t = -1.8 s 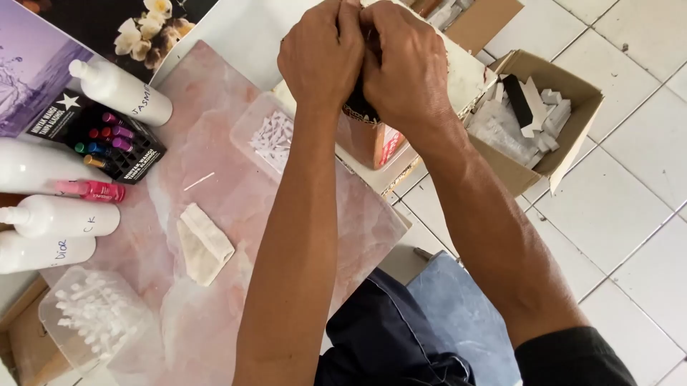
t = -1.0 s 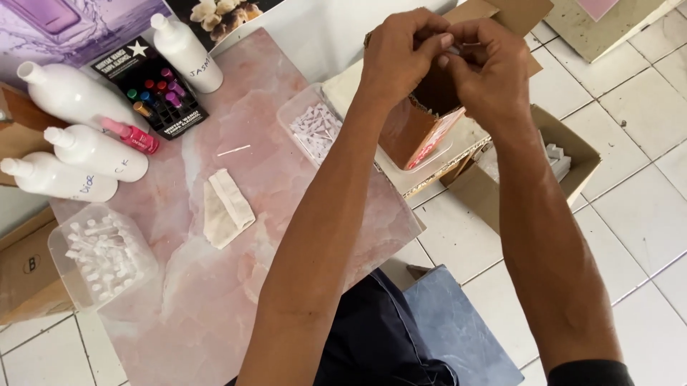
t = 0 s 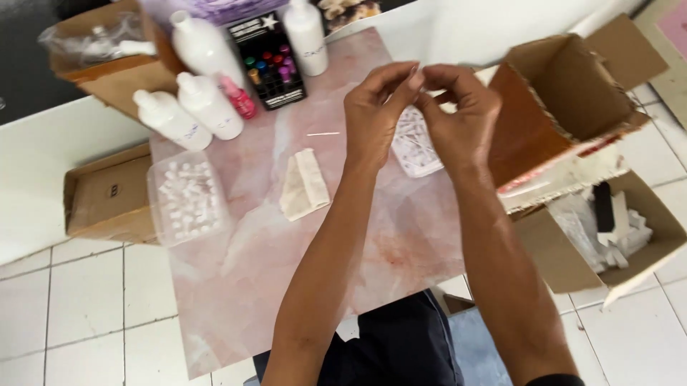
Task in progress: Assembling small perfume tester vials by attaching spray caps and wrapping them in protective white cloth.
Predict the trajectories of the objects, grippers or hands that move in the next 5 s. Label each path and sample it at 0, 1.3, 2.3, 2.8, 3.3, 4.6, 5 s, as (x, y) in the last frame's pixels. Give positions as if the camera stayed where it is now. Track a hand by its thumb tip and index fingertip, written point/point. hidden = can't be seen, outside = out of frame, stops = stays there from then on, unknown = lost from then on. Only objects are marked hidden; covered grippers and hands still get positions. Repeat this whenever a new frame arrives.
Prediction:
white cloth: (304, 186) (304, 186) (299, 180) (303, 178) (304, 170) (302, 176) (302, 176)
small clear glass vial: (419, 77) (282, 159) (269, 161) (273, 165) (265, 166) (277, 164) (285, 162)
left hand: (420, 77)/(416, 67) (282, 164)/(275, 155) (269, 162)/(271, 155) (283, 170)/(275, 144) (268, 171)/(272, 149) (283, 163)/(278, 155) (289, 161)/(284, 156)
right hand: (411, 84)/(422, 74) (290, 163)/(284, 149) (312, 156)/(309, 154) (301, 160)/(301, 155) (325, 135)/(309, 144) (294, 161)/(292, 153) (292, 161)/(293, 155)

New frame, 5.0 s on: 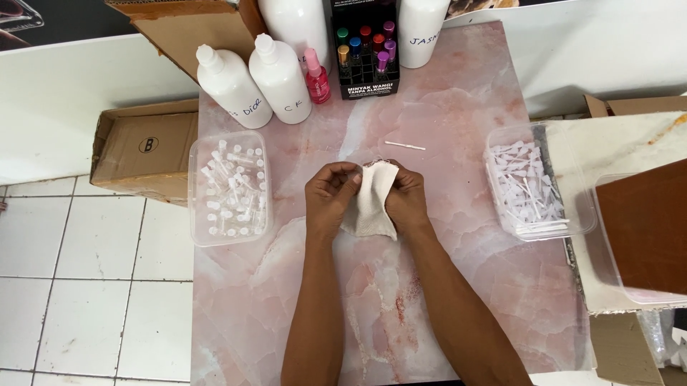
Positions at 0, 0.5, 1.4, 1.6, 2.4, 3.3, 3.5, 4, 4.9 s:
small clear glass vial: (355, 175) (359, 173) (353, 171) (355, 173) (348, 174) (357, 165) (361, 161) (354, 172) (352, 167)
left hand: (360, 175)/(355, 167) (365, 179)/(356, 166) (362, 178)/(355, 162) (367, 179)/(358, 165) (350, 176)/(346, 157) (359, 176)/(354, 153) (359, 177)/(357, 155) (358, 176)/(352, 164) (353, 169)/(350, 162)

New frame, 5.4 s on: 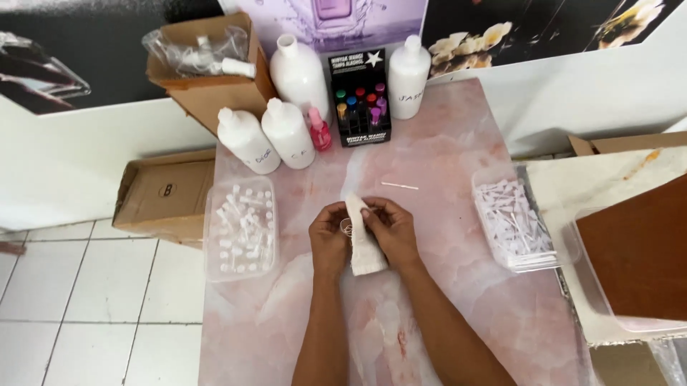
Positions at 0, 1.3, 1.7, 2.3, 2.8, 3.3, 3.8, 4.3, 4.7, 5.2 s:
white cloth: (363, 237) (355, 233) (377, 228) (362, 238) (360, 236) (366, 237) (361, 236) (355, 240) (366, 240) (361, 241)
left hand: (360, 220)/(352, 207) (331, 211)/(335, 203) (339, 210)/(334, 198) (355, 216)/(354, 208) (353, 217)/(351, 211) (358, 225)/(357, 215) (352, 228)/(352, 209) (354, 231)/(347, 212) (356, 229)/(357, 213) (351, 227)/(352, 211)
right hand: (361, 212)/(361, 202) (381, 221)/(383, 211) (383, 200)/(375, 198) (374, 224)/(359, 205) (368, 221)/(355, 208) (368, 220)/(361, 214) (359, 226)/(351, 213) (350, 222)/(346, 214) (362, 215)/(355, 216) (358, 216)/(353, 215)

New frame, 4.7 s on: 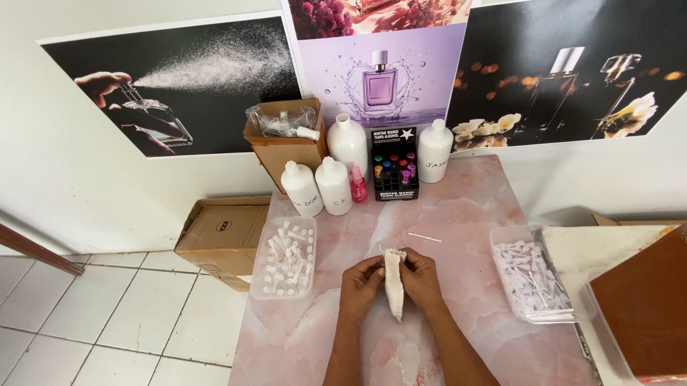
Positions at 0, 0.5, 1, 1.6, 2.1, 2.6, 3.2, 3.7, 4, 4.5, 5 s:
white cloth: (394, 282) (389, 283) (389, 284) (389, 300) (390, 302) (387, 303) (413, 304) (415, 305) (418, 306) (407, 313) (405, 307)
left hand: (386, 270)/(388, 256) (381, 267)/(383, 254) (383, 268)/(382, 257) (382, 287)/(379, 274) (386, 287)/(387, 276) (385, 284)/(388, 272) (395, 287)/(392, 274) (398, 285)/(397, 272) (394, 280)/(395, 269) (403, 303)/(405, 278) (397, 286)/(399, 272)
right hand: (392, 259)/(386, 259) (388, 259)/(384, 258) (386, 261)/(384, 262) (391, 282)/(386, 277) (392, 287)/(390, 279) (388, 285)/(387, 274) (410, 282)/(402, 270) (415, 278)/(406, 270) (415, 278)/(411, 270) (404, 280)/(396, 276) (411, 269)/(413, 261)

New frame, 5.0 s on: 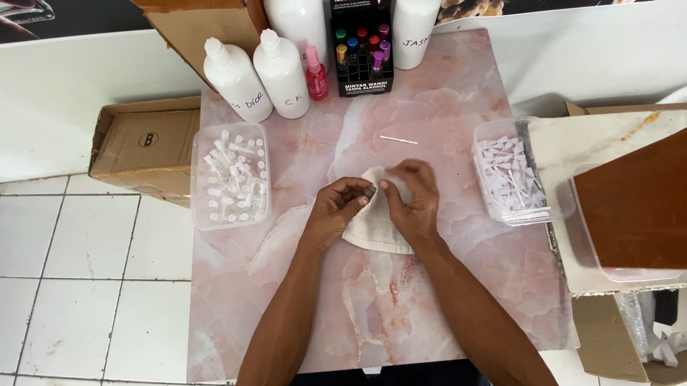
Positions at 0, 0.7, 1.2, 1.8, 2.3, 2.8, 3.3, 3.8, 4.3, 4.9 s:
left hand: (368, 199)/(370, 183) (364, 192)/(359, 176) (369, 199)/(370, 184) (364, 196)/(362, 180) (364, 190)/(365, 182) (357, 188)/(364, 201) (357, 187)/(364, 205) (355, 180)/(362, 205) (361, 188)/(373, 194) (362, 187)/(367, 191)
right hand: (383, 179)/(386, 170) (379, 190)/(376, 180) (375, 193)/(374, 188) (371, 194)/(363, 185) (375, 196)/(368, 183) (368, 201)/(365, 191) (374, 201)/(370, 188) (368, 205)/(370, 186) (376, 197)/(366, 191) (375, 200)/(364, 194)

